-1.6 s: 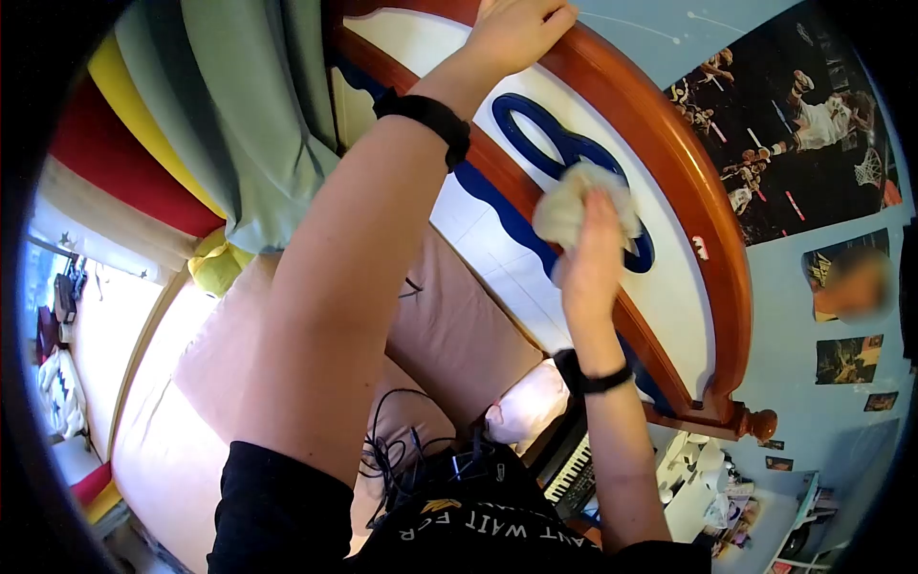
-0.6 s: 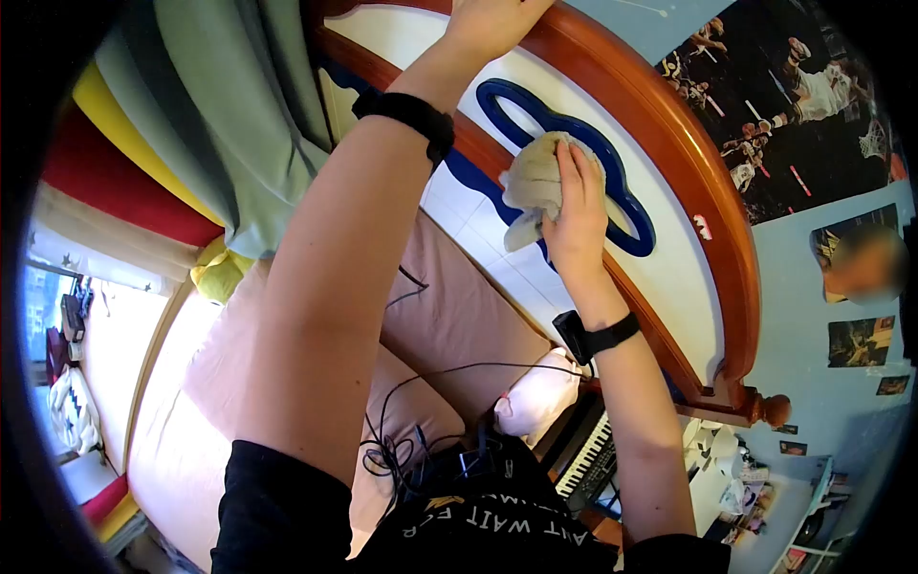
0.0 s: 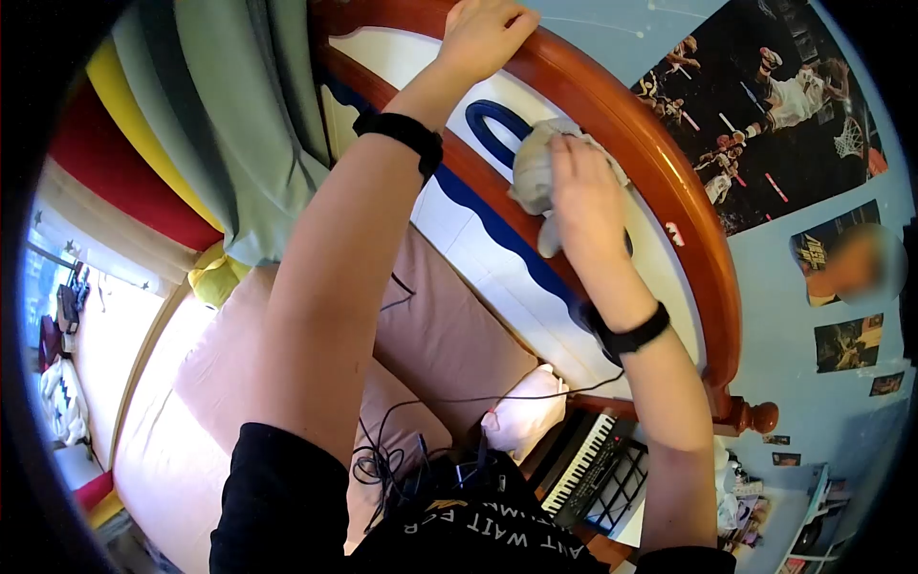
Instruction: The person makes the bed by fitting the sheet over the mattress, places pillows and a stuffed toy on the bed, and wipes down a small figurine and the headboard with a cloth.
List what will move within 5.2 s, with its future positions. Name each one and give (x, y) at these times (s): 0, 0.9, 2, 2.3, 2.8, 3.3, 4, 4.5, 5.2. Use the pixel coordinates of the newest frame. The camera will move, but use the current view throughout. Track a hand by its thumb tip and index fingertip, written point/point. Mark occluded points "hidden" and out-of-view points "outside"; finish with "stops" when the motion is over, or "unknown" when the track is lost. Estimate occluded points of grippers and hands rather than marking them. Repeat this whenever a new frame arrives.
gray cleaning cloth: (552, 169) (508, 150) (558, 252) (620, 305) (580, 256) (578, 260) (496, 141) (568, 188) (576, 216)
left hand: (532, 24)/(523, 19) (525, 21)/(519, 16) (510, 19)/(521, 10) (512, 17)/(521, 9) (522, 19)/(515, 14) stops
right hand: (561, 174)/(563, 134) (515, 150)/(510, 113) (564, 268)/(559, 235) (627, 316)/(630, 281) (582, 268)/(584, 230) (585, 266)/(592, 235) (501, 147)/(503, 124) (584, 200)/(592, 163) (594, 236)/(608, 186)

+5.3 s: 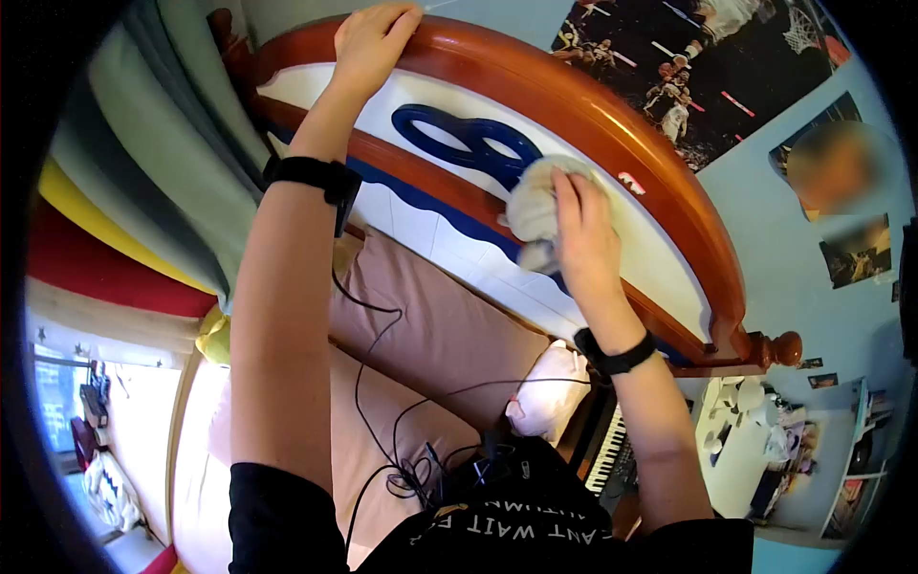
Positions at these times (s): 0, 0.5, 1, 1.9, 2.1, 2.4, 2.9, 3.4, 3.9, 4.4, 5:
gray cleaning cloth: (546, 205) (482, 214) (612, 295) (689, 346) (685, 344) (691, 356) (631, 313) (674, 371) (651, 367) (626, 387) (614, 377)
left hand: (412, 18)/(414, 6) (419, 10)/(415, 8) (409, 2)/(415, 8) (395, 5)/(406, 9) (391, 4)/(404, 8) (393, 5)/(402, 6) (387, 6)/(399, 5) (398, 1)/(405, 7) (532, 309)/(537, 294) (605, 376)/(604, 355) (602, 320)/(599, 318)
right hand: (566, 227)/(563, 170) (490, 223)/(489, 193) (615, 308)/(621, 279) (691, 352)/(707, 337) (692, 355)/(710, 341) (695, 362)/(707, 347) (640, 333)/(664, 309) (688, 362)/(687, 356) (688, 354)/(655, 339) (632, 381)/(614, 346) (644, 336)/(609, 334)

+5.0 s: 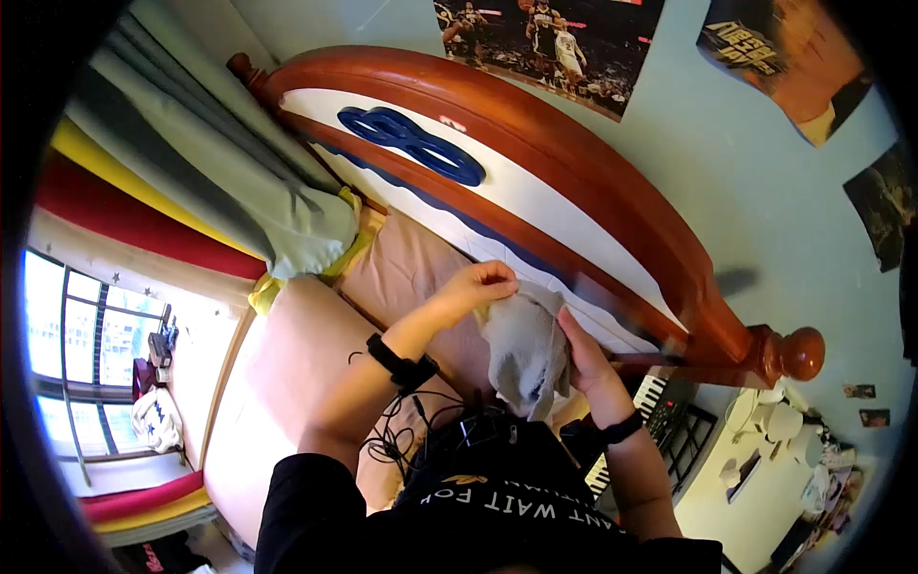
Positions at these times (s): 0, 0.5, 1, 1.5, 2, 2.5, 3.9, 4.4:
gray cleaning cloth: (526, 347) (515, 290) (451, 205) (389, 168) (315, 128) (283, 117) (262, 77) (258, 84)
left hand: (508, 279)/(513, 278) (513, 291)/(499, 256) (465, 219)/(423, 193) (389, 163)/(370, 162) (313, 125)/(297, 128) (284, 117)/(274, 117) (255, 84)/(256, 72) (251, 92)/(251, 80)
right hand: (562, 303)/(537, 300) (549, 288)/(533, 268) (579, 193)/(594, 130) (593, 195)/(604, 134) (486, 149)/(459, 64) (340, 89)/(305, 52) (345, 88)/(312, 50) (341, 89)/(304, 53)

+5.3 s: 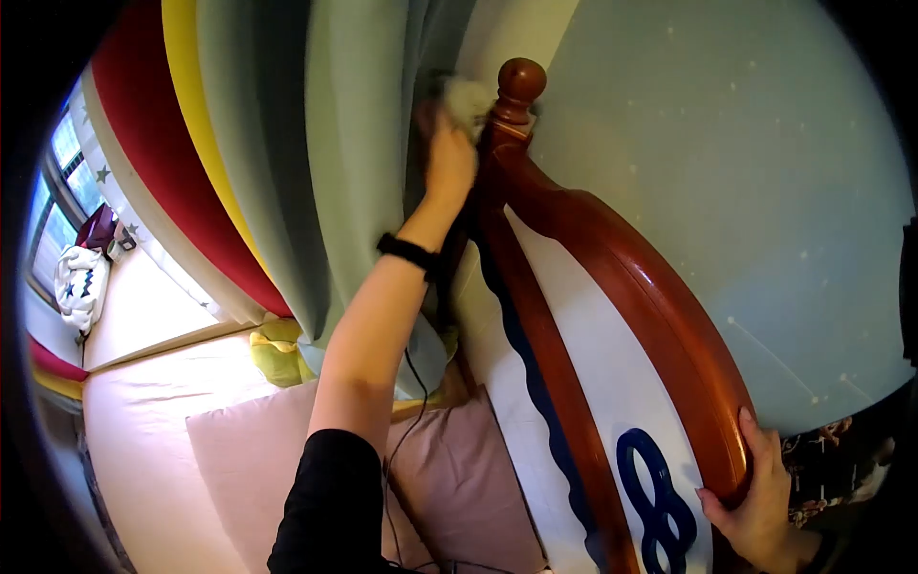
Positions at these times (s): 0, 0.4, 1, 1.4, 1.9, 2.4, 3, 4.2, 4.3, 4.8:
gray cleaning cloth: (466, 103) (478, 94) (563, 134) (542, 146) (555, 137) (531, 145) (478, 126) (499, 108) (494, 109) (558, 141)
left hand: (469, 120)/(459, 97) (481, 106)/(472, 79) (539, 131)/(555, 115) (534, 137)/(535, 128) (531, 133)/(541, 113) (500, 148)/(521, 119) (484, 98)/(460, 91) (537, 133)/(498, 114) (533, 130)/(500, 116) (534, 133)/(560, 115)

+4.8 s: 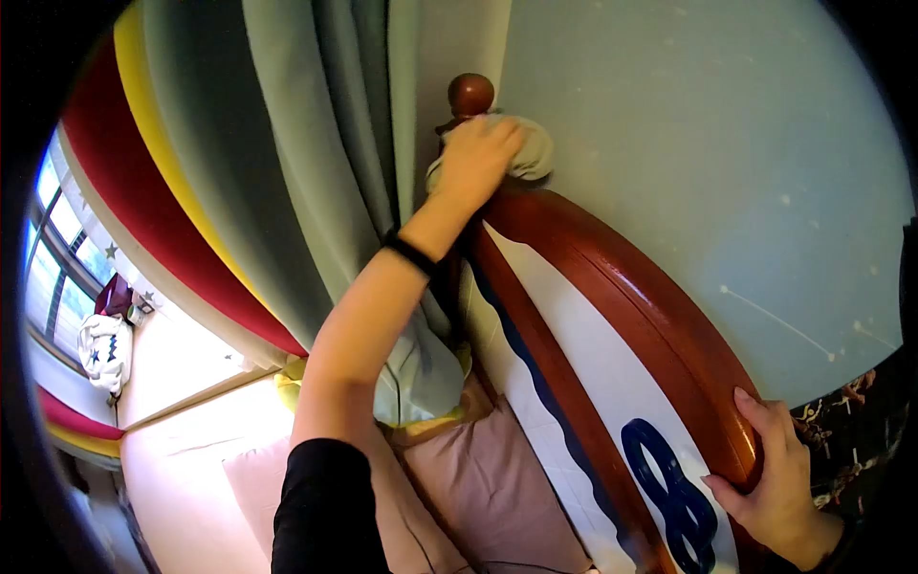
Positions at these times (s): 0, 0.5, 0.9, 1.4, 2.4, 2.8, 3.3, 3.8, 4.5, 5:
gray cleaning cloth: (516, 148) (526, 154) (528, 79) (501, 78) (473, 79) (466, 104) (466, 100) (485, 129) (503, 141) (509, 136)
left hand: (491, 146)/(512, 122) (499, 148)/(500, 138) (515, 93)/(524, 71) (502, 82)/(476, 55) (489, 78)/(465, 79) (467, 103)/(454, 99) (469, 89)/(455, 93) (498, 130)/(500, 122) (483, 137)/(492, 119) (490, 134)/(497, 117)
right hand: (717, 483)/(744, 393) (716, 484)/(745, 392) (714, 485)/(745, 392) (716, 487)/(746, 400) (716, 483)/(746, 394) (717, 482)/(746, 393) (715, 481)/(747, 390) (717, 482)/(748, 394) (681, 356)/(710, 261) (517, 201)/(566, 211)

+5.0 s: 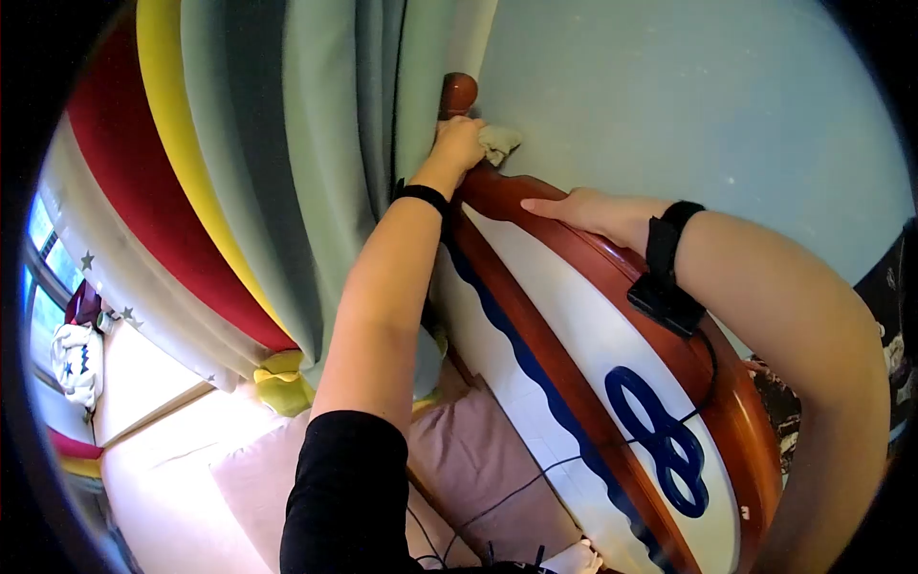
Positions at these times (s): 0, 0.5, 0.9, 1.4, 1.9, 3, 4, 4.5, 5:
gray cleaning cloth: (495, 142) (456, 142) (485, 147) (433, 116) (433, 148) (445, 156) (476, 176) (442, 231) (419, 208)
left hand: (478, 140)/(484, 124) (484, 132)/(481, 131) (476, 131)/(478, 130) (423, 116)/(422, 131) (438, 151)/(432, 142) (429, 158)/(432, 139) (457, 190)/(457, 168) (440, 238)/(438, 220) (419, 217)/(416, 203)
right hand: (518, 204)/(552, 212) (521, 207)/(561, 211) (517, 206)/(557, 207) (523, 211)/(559, 211) (524, 212)/(557, 211) (524, 216)/(557, 214) (528, 213)/(559, 216) (526, 218)/(556, 219) (524, 221)/(553, 223)

